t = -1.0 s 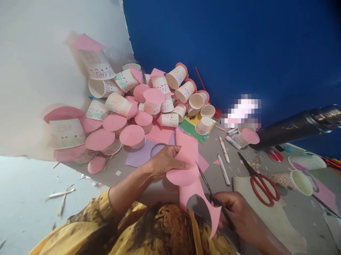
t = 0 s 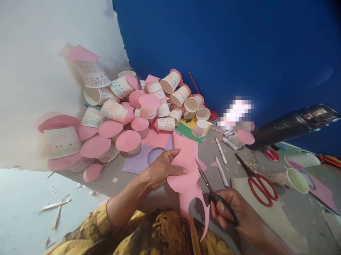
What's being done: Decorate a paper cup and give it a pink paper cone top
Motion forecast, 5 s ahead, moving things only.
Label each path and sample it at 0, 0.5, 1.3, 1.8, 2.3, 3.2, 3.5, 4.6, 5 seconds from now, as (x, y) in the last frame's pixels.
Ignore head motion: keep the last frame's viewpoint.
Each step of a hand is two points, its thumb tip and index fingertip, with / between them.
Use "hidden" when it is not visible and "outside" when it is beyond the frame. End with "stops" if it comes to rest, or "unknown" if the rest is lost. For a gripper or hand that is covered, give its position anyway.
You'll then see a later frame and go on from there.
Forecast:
pink paper circle: (183, 178) (183, 178) (181, 180) (178, 179) (178, 181) (182, 185) (184, 185) (179, 185) (182, 186)
left hand: (191, 174)/(189, 160) (192, 173)/(189, 163) (189, 170)/(190, 164) (190, 165)/(185, 166) (189, 172)/(187, 167) (190, 182)/(191, 169) (188, 182)/(184, 175) (185, 185)/(187, 180) (187, 185)/(191, 180)
right hand: (215, 203)/(214, 221) (214, 207)/(221, 224) (207, 208)/(221, 222) (209, 208)/(227, 223) (212, 214)/(230, 223) (217, 210)/(226, 220) (218, 206)/(228, 221) (212, 214)/(228, 219) (214, 210)/(229, 216)

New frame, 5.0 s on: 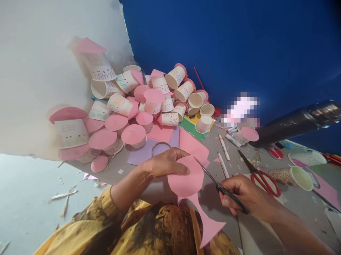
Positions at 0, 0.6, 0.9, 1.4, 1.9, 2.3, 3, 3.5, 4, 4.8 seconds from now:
black-handled scissors: (218, 185) (217, 187) (216, 188) (217, 184) (216, 187) (217, 189) (219, 186) (228, 170) (249, 175) outside
pink paper circle: (185, 177) (183, 176) (183, 179) (186, 177) (182, 177) (181, 179) (180, 190) (186, 171) (195, 170) (188, 215)
large pink paper sheet: (194, 148) (193, 148) (192, 148) (193, 148) (191, 148) (192, 149) (192, 155) (197, 162) (208, 183) (203, 171)
left hand: (191, 177)/(194, 173) (189, 175)/(193, 172) (189, 179)/(191, 176) (190, 175)/(194, 172) (186, 176)/(193, 171) (185, 179)/(190, 175) (186, 189)/(193, 182) (188, 172)/(189, 165) (196, 170)/(196, 166) (191, 219)/(196, 204)
right hand: (216, 201)/(230, 208) (217, 200)/(234, 209) (215, 202)/(232, 209) (218, 199)/(231, 209) (218, 199)/(231, 211) (218, 203)/(235, 213) (222, 199)/(226, 206) (213, 176)/(215, 176) (233, 180)/(230, 183) outside

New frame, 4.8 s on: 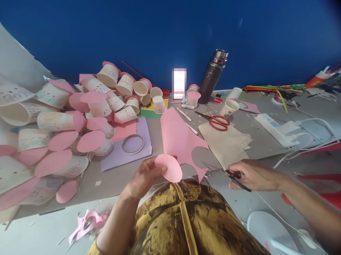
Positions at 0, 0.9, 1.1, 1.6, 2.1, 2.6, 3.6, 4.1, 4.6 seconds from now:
black-handled scissors: (226, 172) (197, 157) (197, 158) (207, 161) (167, 144) (185, 107) (184, 127) (184, 135) (178, 136)
pink paper circle: (168, 168) (157, 161) (156, 161) (155, 161) (181, 206) (172, 126) (179, 128) (173, 125) (167, 124)
large pink paper sheet: (179, 138) (179, 138) (179, 138) (179, 138) (153, 145) (137, 151) stops
left hand: (169, 167)/(174, 159) (157, 160)/(163, 155) (157, 159)/(161, 154) (155, 161)/(159, 158) (175, 199)/(176, 199) (171, 122)/(169, 121) (178, 126)/(178, 128) (173, 124)/(174, 125) (167, 122)/(168, 122)
right hand: (227, 186)/(242, 183) (204, 166)/(211, 155) (203, 161)/(210, 157) (214, 165)/(221, 161) (172, 149)/(181, 148) (183, 107)/(176, 120) unknown

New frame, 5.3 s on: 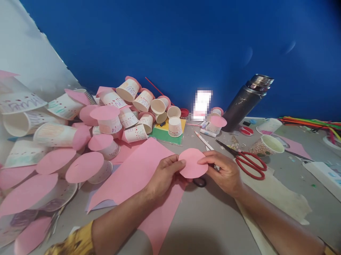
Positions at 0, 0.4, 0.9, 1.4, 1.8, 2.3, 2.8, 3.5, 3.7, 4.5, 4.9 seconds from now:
black-handled scissors: (199, 181) (199, 181) (192, 172) (196, 166) (206, 156) (201, 163) (197, 166) (197, 167) (197, 167) (208, 156) (208, 160)
pink paper circle: (193, 164) (197, 160) (172, 147) (165, 144) (170, 153) (177, 158) (175, 160) (174, 159) (175, 160) (180, 169) (185, 174)
left hand: (188, 161)/(189, 168) (187, 167)/(191, 154) (174, 152)/(171, 149) (165, 147)/(163, 144) (167, 157)/(165, 148) (175, 150)/(173, 153) (174, 153)/(170, 152) (175, 153)/(170, 152) (175, 153)/(170, 152) (182, 162)/(178, 159) (189, 166)/(188, 168)
right hand: (203, 163)/(198, 164) (207, 160)/(202, 160) (196, 169)/(199, 170) (196, 161)/(199, 174) (207, 166)/(196, 166) (208, 171)/(201, 181) (203, 176)/(199, 184) (200, 177)/(202, 187) (199, 177)/(202, 188) (202, 168)/(196, 168) (193, 173)/(198, 171)

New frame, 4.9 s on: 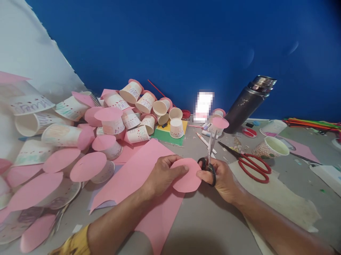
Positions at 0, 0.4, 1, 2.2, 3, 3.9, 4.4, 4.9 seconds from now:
black-handled scissors: (209, 161) (197, 172) (197, 172) (198, 177) (203, 166) (200, 165) (200, 172) (201, 174)
pink paper circle: (186, 175) (179, 171) (177, 170) (176, 177) (184, 184) (183, 169) (179, 173) (178, 174)
left hand: (190, 167)/(189, 169) (182, 161)/(181, 161) (183, 161)/(183, 156) (180, 167)/(183, 169) (188, 176)/(190, 162) (186, 162)/(186, 162) (185, 165)/(186, 162) (185, 167)/(185, 164)
right hand: (194, 174)/(199, 173) (201, 180)/(202, 192) (199, 183)/(204, 192) (199, 189)/(204, 194) (194, 183)/(198, 178) (195, 177)/(201, 184) (205, 185)/(206, 192) (203, 185)/(208, 192)

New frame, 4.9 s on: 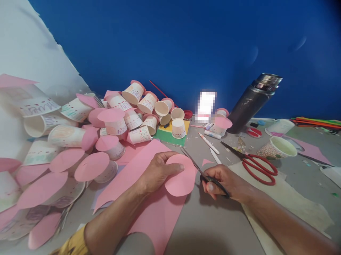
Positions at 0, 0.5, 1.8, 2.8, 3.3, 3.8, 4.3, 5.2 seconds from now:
black-handled scissors: (203, 175) (202, 171) (202, 172) (214, 161) (203, 172) (203, 172) (205, 168) (216, 156)
pink paper circle: (180, 175) (179, 167) (180, 166) (191, 178) (182, 171) (181, 172) (183, 175) (190, 164)
left hand: (187, 167)/(187, 164) (184, 159)/(184, 157) (185, 157)/(185, 154) (194, 174)/(193, 176) (188, 165)/(189, 162) (187, 164)/(190, 161) (188, 168)/(190, 165) (189, 168)/(191, 162)
right hand: (205, 187)/(211, 194) (206, 180)/(207, 192) (203, 183)/(208, 193) (198, 177)/(205, 176) (208, 183)/(208, 191) (207, 186)/(210, 191) (207, 181)/(208, 188) (205, 168)/(207, 172)

